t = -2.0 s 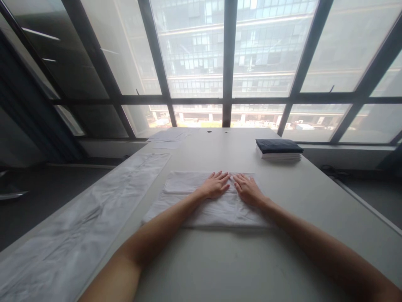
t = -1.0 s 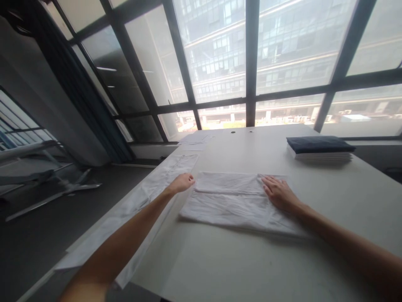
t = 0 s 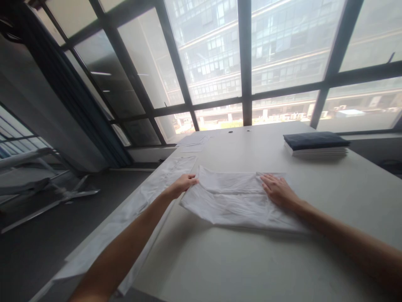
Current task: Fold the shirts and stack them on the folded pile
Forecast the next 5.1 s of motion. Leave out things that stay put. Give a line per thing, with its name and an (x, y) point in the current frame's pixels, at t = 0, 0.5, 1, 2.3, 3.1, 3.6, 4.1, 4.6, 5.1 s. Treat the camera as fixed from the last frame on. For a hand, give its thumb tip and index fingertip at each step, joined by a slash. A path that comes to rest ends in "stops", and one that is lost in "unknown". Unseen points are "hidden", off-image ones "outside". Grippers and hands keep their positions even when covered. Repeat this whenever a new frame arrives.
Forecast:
white shirt: (240, 200) (249, 200) (255, 201) (256, 202) (257, 201) (258, 200) stops
left hand: (202, 183)/(203, 182) (226, 174)/(227, 170) (251, 190)/(252, 184) (252, 185)/(252, 173) (258, 188)/(257, 177) (265, 199)/(256, 185) (280, 216)/(275, 192) (259, 184)/(259, 175) (260, 197)/(262, 186)

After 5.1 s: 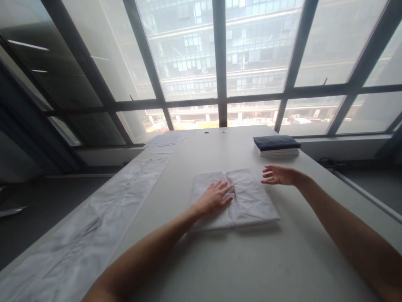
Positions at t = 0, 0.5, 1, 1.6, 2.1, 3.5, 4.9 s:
white shirt: (232, 199) (232, 199) (228, 197) (218, 198) (211, 194) (201, 199) (208, 198)
left hand: (232, 198)/(234, 187) (232, 198)/(233, 188) (234, 196)/(232, 183) (226, 186)/(225, 174) unknown
right hand: (263, 168)/(264, 172) (258, 187)/(259, 187) (250, 180)/(246, 176) (228, 173)/(226, 171) (214, 172)/(215, 171) (204, 181)/(207, 172) (213, 201)/(213, 217)

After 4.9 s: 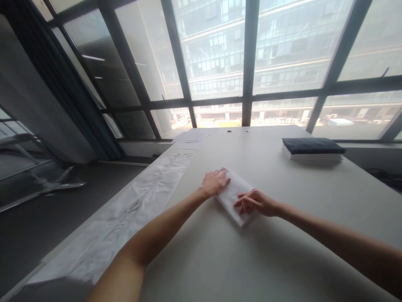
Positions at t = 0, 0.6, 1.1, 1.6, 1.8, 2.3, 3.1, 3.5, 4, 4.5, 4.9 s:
white shirt: (234, 195) (237, 188) (237, 187) (244, 184) (245, 184) (247, 186) (318, 130) (314, 135) (311, 138) stops
left hand: (230, 178)/(227, 172) (238, 179)/(240, 174) (228, 175)/(228, 168) (220, 176)/(218, 169) (220, 189)/(220, 181) (227, 185)/(228, 183) (294, 135)/(290, 134) (299, 138)/(294, 137) (299, 143)/(296, 137) (271, 129)/(269, 122) (238, 165)/(236, 161)
right hand: (241, 200)/(239, 215) (235, 191)/(243, 178) (244, 190)/(245, 176) (269, 174)/(264, 167) (273, 186)/(268, 179) (274, 186)/(273, 185) (345, 130)/(346, 124) (337, 136)/(337, 131) (330, 138)/(327, 137) (328, 116)/(322, 119) (261, 161)/(260, 158)

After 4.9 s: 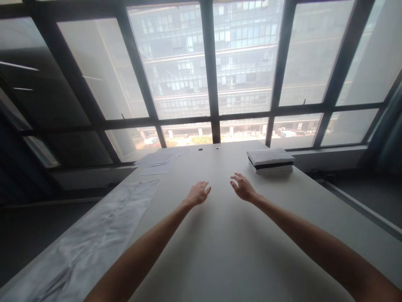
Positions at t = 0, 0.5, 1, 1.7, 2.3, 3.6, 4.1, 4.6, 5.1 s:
white shirt: (91, 243) (91, 243) (91, 243) (47, 299) (121, 277) (215, 211) (205, 216) stops
left hand: (210, 187)/(209, 183) (212, 199)/(211, 192) (211, 201)/(211, 195) (111, 243)/(119, 227) (168, 234)/(171, 218) (222, 191)/(220, 184) (212, 192)/(211, 187) (212, 191)/(212, 187) (211, 193)/(211, 189)
right hand: (232, 181)/(231, 177) (222, 199)/(222, 191) (222, 199)/(222, 192) (224, 200)/(223, 193) (223, 199)/(223, 193) (230, 193)/(228, 187) (231, 194)/(230, 190) (229, 194)/(225, 191) (223, 200)/(220, 201)

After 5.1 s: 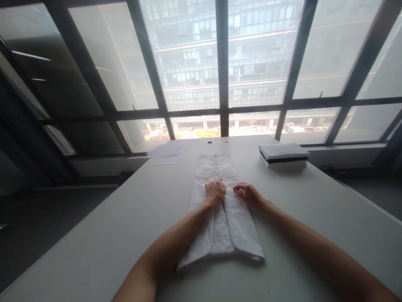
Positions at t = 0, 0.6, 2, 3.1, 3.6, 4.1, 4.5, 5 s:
white shirt: (219, 206) (221, 207) (228, 207) (225, 206) (220, 207) stops
left hand: (223, 184)/(222, 181) (228, 178)/(230, 171) (238, 194)/(241, 192) (204, 186)/(207, 183) (165, 182)/(164, 177) (188, 178)/(187, 175) (189, 179)/(189, 176) (196, 177)/(197, 173)
right hand: (236, 191)/(232, 192) (239, 180)/(233, 179) (241, 191)/(242, 182) stops

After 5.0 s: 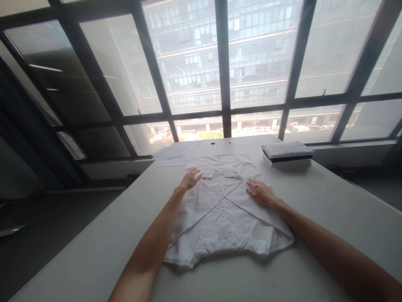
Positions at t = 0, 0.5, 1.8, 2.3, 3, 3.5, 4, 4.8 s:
left hand: (201, 176)/(201, 173) (230, 192)/(231, 185) (110, 205)/(114, 200) (149, 180)/(155, 176) (212, 170)/(212, 168) (228, 179)/(229, 172) (201, 205)/(206, 198) (200, 206)/(202, 197)
right hand: (247, 190)/(246, 182) (247, 189)/(245, 183) (249, 190)/(248, 183) (249, 190)/(248, 183) (245, 184)/(242, 177) (273, 172)/(272, 169) unknown

